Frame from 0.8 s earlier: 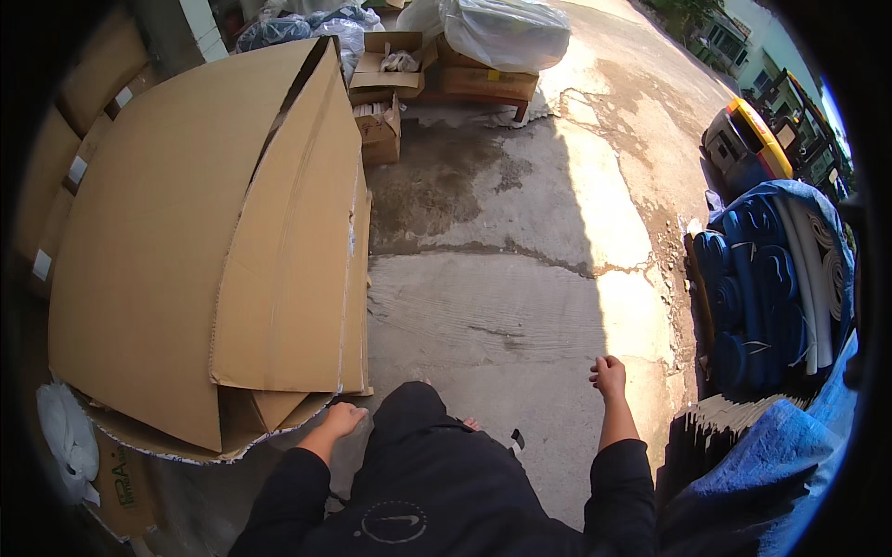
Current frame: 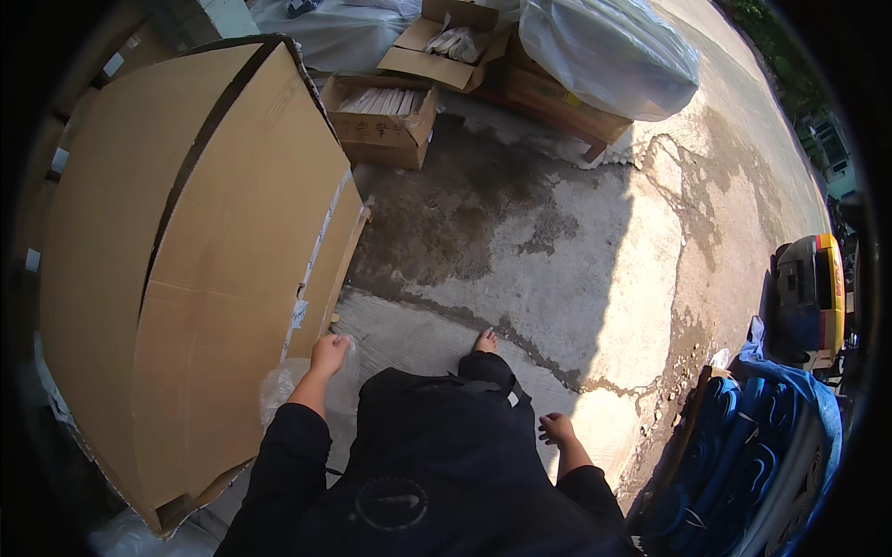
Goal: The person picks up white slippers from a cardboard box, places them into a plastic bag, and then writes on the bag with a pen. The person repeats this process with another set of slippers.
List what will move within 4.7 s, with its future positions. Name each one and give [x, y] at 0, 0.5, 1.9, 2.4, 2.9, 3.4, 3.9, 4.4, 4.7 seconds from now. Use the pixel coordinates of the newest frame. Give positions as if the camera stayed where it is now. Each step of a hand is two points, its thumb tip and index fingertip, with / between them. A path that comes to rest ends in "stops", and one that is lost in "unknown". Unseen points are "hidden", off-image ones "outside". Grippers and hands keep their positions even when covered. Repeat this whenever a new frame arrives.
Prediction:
clear plastic bag: [290, 387] [367, 347] [375, 100] [376, 48] [401, 41] [387, 34] [382, 38] [386, 41] [378, 52]
white paper sheet: [438, 35] [438, 35] [438, 35] [438, 35] [443, 44] [436, 35] [425, 49] [438, 58] [442, 58]
open cardboard box of slippers: [446, 49] [446, 49] [446, 49] [446, 49] [442, 22] [438, 26] [440, 40] stops
left hand: [352, 342]/[345, 347] [370, 330]/[364, 337] [370, 101]/[371, 103] [405, 53]/[404, 60] [380, 35]/[394, 40] [394, 34]/[388, 38] [417, 48]/[413, 51] [410, 46]/[403, 48] [409, 60]/[401, 58]
right hand: [542, 415]/[542, 419] [572, 269]/[573, 277] [494, 62]/[496, 69] [446, 41]/[453, 47] [452, 48]/[456, 54] [445, 29]/[444, 37] [431, 43]/[431, 44] [429, 55]/[429, 57] [432, 58]/[432, 62]

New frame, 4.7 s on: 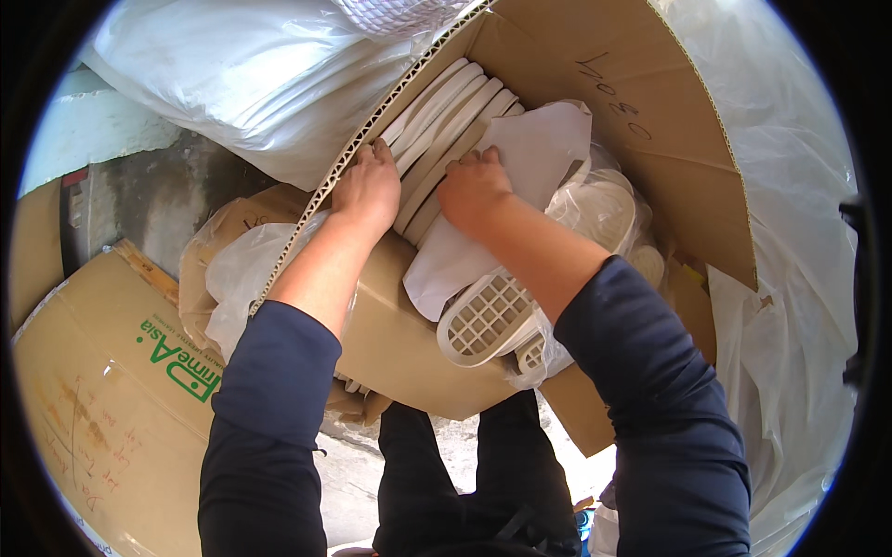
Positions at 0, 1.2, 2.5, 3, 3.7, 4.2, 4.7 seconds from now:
clear plastic bag: [251, 274] [255, 267] [171, 491] outside outside outside outside
stack of white slipper soles: [436, 132] [468, 131] [202, 463] outside hidden hidden hidden
white paper sheet: [495, 202] [522, 238] hidden hidden hidden hidden hidden
left hand: [391, 178]/[371, 145] [466, 163]/[418, 93] unknown
right hand: [461, 202]/[461, 196] [468, 221]/[474, 196] unknown

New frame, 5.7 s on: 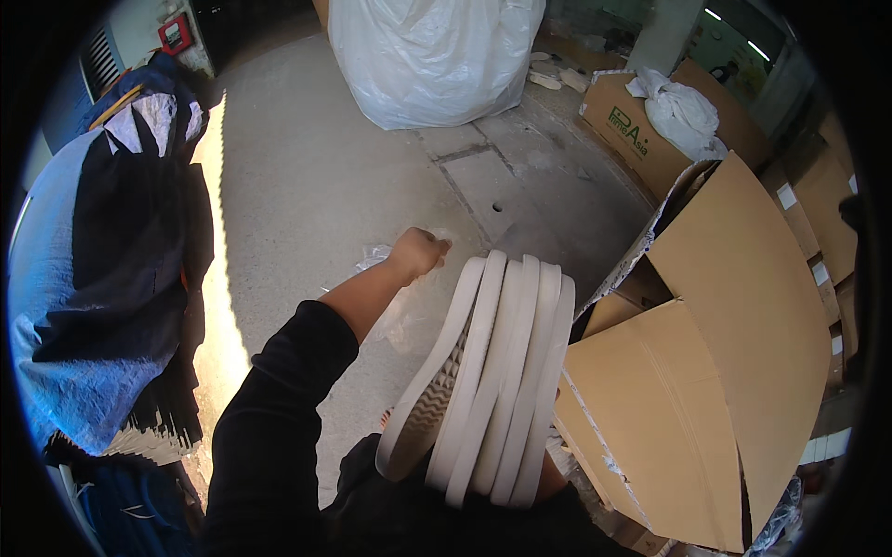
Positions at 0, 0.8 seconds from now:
clear plastic bag: [411, 313] [491, 111]
left hand: [452, 245]/[446, 257] [549, 98]/[550, 97]

